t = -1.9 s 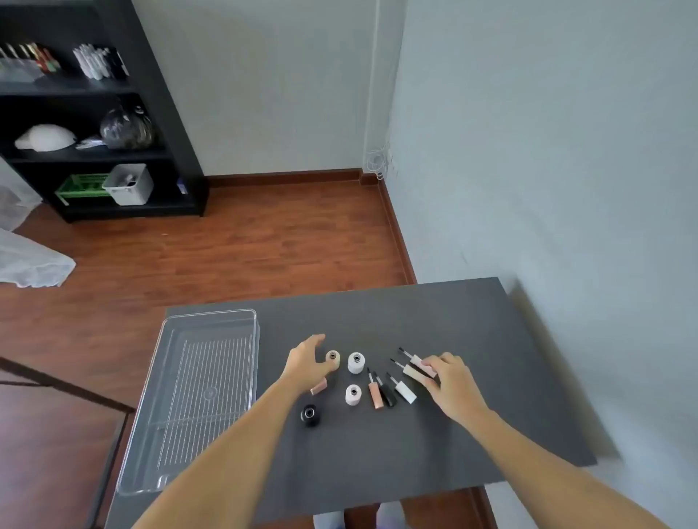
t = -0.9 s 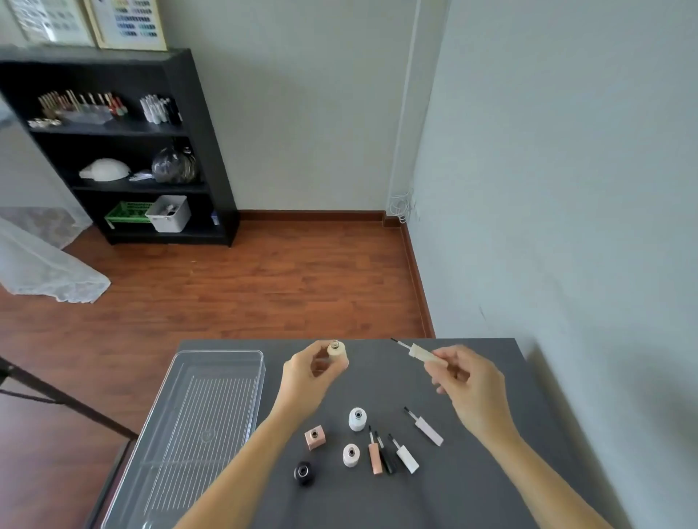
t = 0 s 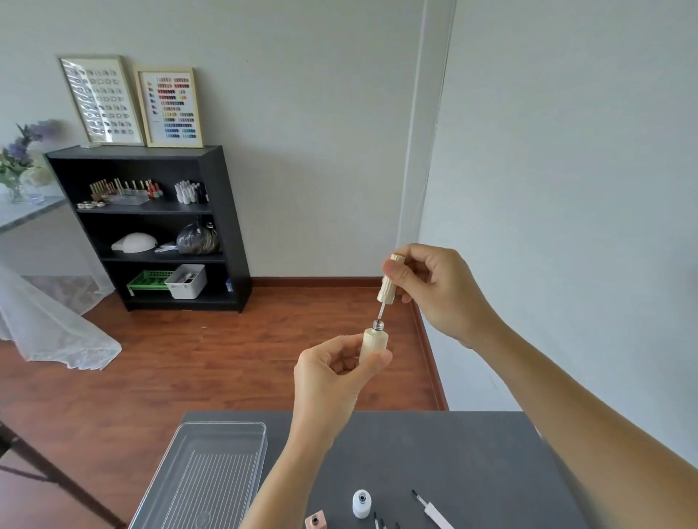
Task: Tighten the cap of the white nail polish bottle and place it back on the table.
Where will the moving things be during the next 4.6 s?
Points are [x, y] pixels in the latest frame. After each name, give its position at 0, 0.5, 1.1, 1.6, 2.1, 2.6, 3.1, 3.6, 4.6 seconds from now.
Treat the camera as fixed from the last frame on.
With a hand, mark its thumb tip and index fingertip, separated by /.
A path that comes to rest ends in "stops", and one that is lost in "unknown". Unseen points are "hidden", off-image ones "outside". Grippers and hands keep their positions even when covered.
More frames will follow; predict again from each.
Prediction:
cream nail polish bottle: [374, 344] [380, 339] [388, 345] [385, 345] [384, 342] [385, 344] [389, 345] [383, 345] [380, 414]
cream brush cap: [389, 282] [387, 301] [394, 308] [387, 307] [390, 305] [391, 307] [397, 310] [386, 308] [390, 385]
left hand: [388, 351]/[382, 337] [394, 343]/[386, 330] [401, 351]/[396, 338] [396, 349]/[391, 337] [395, 346]/[391, 338] [397, 348]/[393, 339] [401, 349]/[397, 338] [394, 349]/[392, 338] [370, 426]/[372, 411]
right hand: [385, 260]/[386, 277] [370, 286]/[388, 293] [370, 295]/[389, 288] [374, 308]/[389, 292] [374, 302]/[391, 289] [374, 303]/[392, 290] [375, 304]/[379, 291] [380, 298]/[371, 287] [386, 380]/[388, 376]

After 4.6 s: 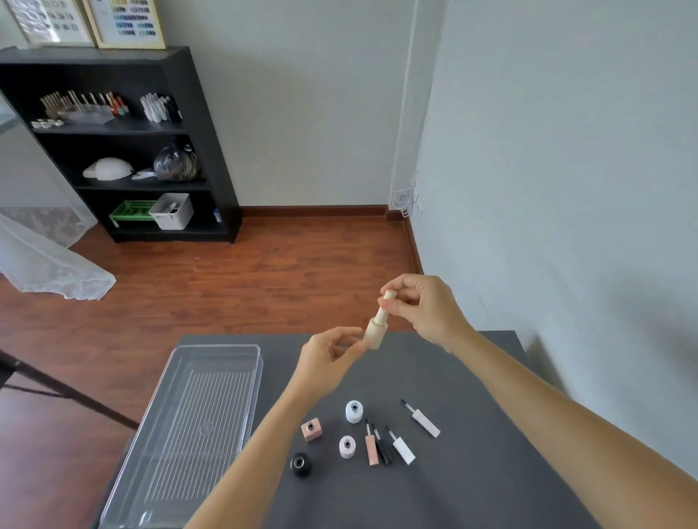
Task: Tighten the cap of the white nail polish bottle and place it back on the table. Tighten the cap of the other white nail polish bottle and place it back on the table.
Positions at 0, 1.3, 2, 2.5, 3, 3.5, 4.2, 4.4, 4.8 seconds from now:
cream nail polish bottle: [374, 335] [385, 383] stops
cream brush cap: [385, 307] [389, 370] stops
white nail polish bottle: [354, 412] [347, 398] [349, 270] [341, 210] [338, 220] [346, 221] [360, 226] [357, 220] [365, 215]
white brush cap: [404, 450] [401, 448] [423, 252] [390, 66] [370, 108] [361, 161] [369, 179] [362, 167] [370, 155]
left hand: [363, 346]/[365, 332] [350, 414]/[351, 397] [372, 280]/[363, 263] [374, 226]/[363, 209] [375, 232]/[365, 215] [384, 228]/[373, 211] [391, 234]/[381, 218] [388, 230]/[377, 214] [392, 228]/[382, 213]
right hand: [380, 302]/[383, 298] [401, 455]/[405, 448] [423, 254]/[423, 254] [398, 122]/[393, 137] [383, 141]/[377, 148] [366, 180]/[368, 179] [355, 175]/[404, 187] [365, 158]/[376, 179] [371, 176]/[375, 170]

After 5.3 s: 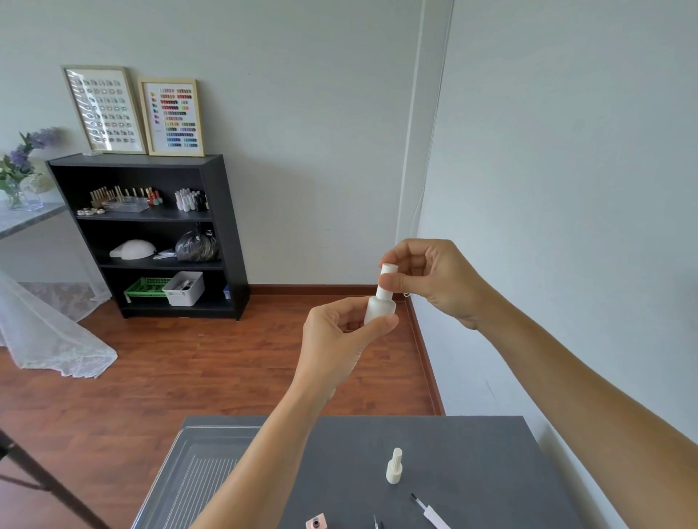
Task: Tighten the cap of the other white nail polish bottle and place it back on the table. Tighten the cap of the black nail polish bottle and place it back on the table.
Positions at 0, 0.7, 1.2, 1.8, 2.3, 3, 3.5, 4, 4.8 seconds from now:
white nail polish bottle: [380, 311] [380, 309] [383, 314] [395, 332] [389, 324] [373, 432] [367, 473] [366, 476] [372, 488]
white brush cap: [387, 282] [386, 281] [387, 285] [396, 295] [391, 295] [376, 411] [371, 460] [369, 462] [375, 473]
black nail polish bottle: outside outside outside outside outside outside outside outside [326, 494]
left hand: [396, 315]/[388, 301] [395, 311]/[389, 299] [396, 316]/[389, 303] [399, 323]/[412, 318] [398, 318]/[398, 328] [355, 450]/[350, 424] outside outside [335, 516]/[332, 498]
right hand: [379, 282]/[380, 270] [384, 269]/[375, 260] [390, 271]/[379, 250] [391, 277]/[368, 269] [383, 281]/[374, 274] [375, 415]/[376, 411] [386, 470]/[376, 462] [384, 474]/[374, 463] outside

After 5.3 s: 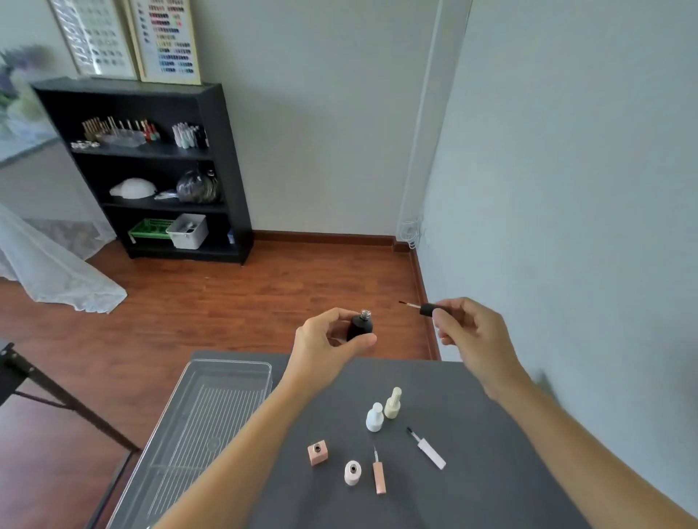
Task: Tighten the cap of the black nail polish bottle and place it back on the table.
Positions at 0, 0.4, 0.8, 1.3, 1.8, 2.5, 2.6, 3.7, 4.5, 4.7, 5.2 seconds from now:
black nail polish bottle: [360, 328] [384, 273] [387, 262] [395, 254] [396, 252] [398, 247] [400, 245] [405, 246] [410, 244] [410, 249] [411, 256]
black brush cap: [432, 310] [436, 215] [425, 209] [413, 221] [406, 217] [407, 214] [411, 212] [416, 215] [420, 214] [418, 220] [419, 226]
left hand: [376, 339]/[370, 323] [398, 285]/[396, 268] [406, 272]/[401, 255] [415, 264]/[408, 246] [413, 259]/[406, 245] [413, 257]/[407, 242] [415, 257]/[406, 241] [417, 258]/[407, 244] [420, 256]/[412, 244] [418, 261]/[413, 251] [418, 267]/[413, 251]
right hand: [435, 315]/[430, 311] [435, 214]/[428, 217] [422, 208]/[419, 216] [401, 218]/[414, 230] [411, 224]/[390, 196] [397, 214]/[400, 210] [390, 210]/[411, 213] [408, 217]/[406, 198] [405, 217]/[406, 204] [411, 218]/[397, 199] [408, 227]/[401, 216]

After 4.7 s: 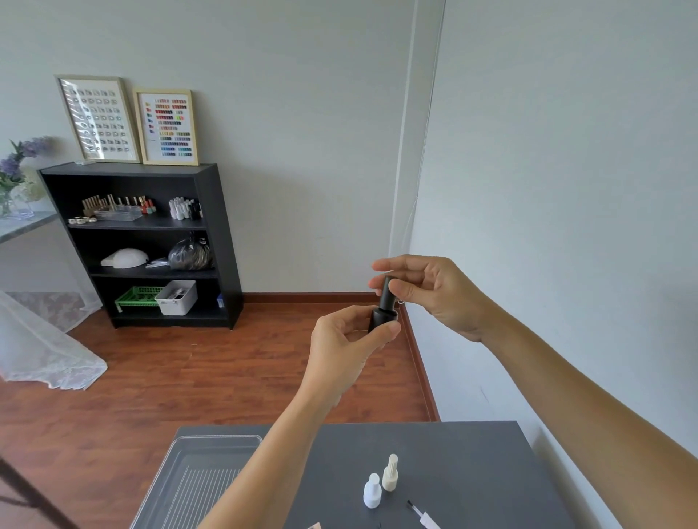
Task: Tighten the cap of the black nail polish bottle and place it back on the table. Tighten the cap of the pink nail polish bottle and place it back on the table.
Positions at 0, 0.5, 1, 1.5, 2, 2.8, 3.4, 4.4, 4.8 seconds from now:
black nail polish bottle: [382, 320] [385, 324] [387, 394] [419, 453] [420, 469] [426, 475] stops
black brush cap: [388, 293] [389, 298] [392, 367] [433, 442] [429, 462] stops
round pale pink nail polish bottle: hidden hidden outside outside outside [361, 510] [374, 367] [386, 323] [383, 323]
pale pink brush cap: [429, 521] [429, 521] [429, 521] [429, 521] [429, 521] [430, 503] [450, 338] [404, 288] [396, 287]
left hand: [397, 323]/[392, 314] [398, 328]/[393, 313] [399, 394]/[394, 378] outside/[372, 509] outside [364, 518]/[367, 506] [385, 374]/[380, 361] [399, 328]/[392, 317] [397, 325]/[389, 316]
right hand: [388, 285]/[374, 269] [386, 292]/[379, 283] [386, 361]/[383, 357] [431, 446]/[431, 444] [432, 471]/[424, 462] [436, 524]/[440, 528] [437, 338]/[437, 342] [395, 285]/[394, 291] [390, 283]/[380, 265]

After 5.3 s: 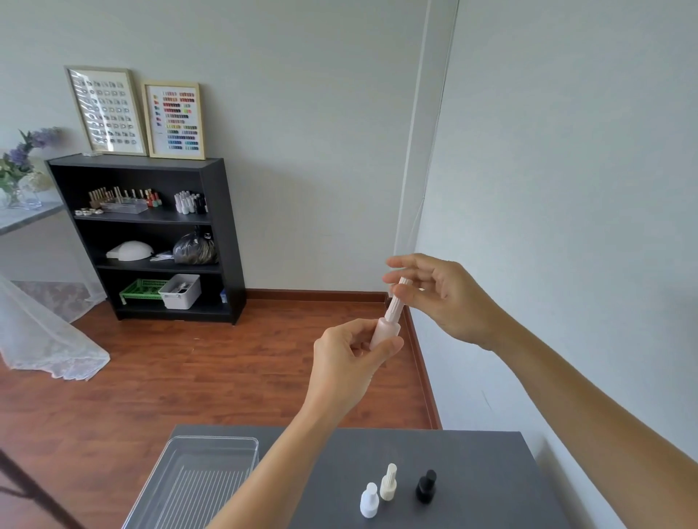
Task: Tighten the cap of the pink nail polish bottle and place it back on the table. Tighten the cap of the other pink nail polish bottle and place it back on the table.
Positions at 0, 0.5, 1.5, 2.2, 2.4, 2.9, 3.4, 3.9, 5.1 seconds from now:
round pale pink nail polish bottle: [385, 334] [393, 336] [400, 341] [394, 355] [389, 396] [401, 503] [403, 516] stops
pale pink brush cap: [398, 300] [407, 304] [411, 308] [401, 325] [400, 370] [410, 483] [413, 501] hidden [410, 506]
square peach-pink nail polish bottle: outside outside outside outside outside outside outside outside [347, 410]
peach-pink brush cap: outside outside outside outside outside outside outside outside [415, 380]
left hand: [399, 337]/[393, 327] [407, 339]/[402, 330] [409, 345]/[410, 335] [403, 358]/[400, 352] [396, 404]/[387, 379] outside/[317, 515] outside outside [360, 412]/[353, 403]
right hand: [390, 288]/[385, 273] [397, 288]/[396, 282] [408, 293]/[394, 285] [396, 312]/[393, 308] [394, 360]/[395, 358] [411, 489]/[413, 489] [413, 503]/[412, 504] outside/[396, 522] [399, 377]/[407, 385]

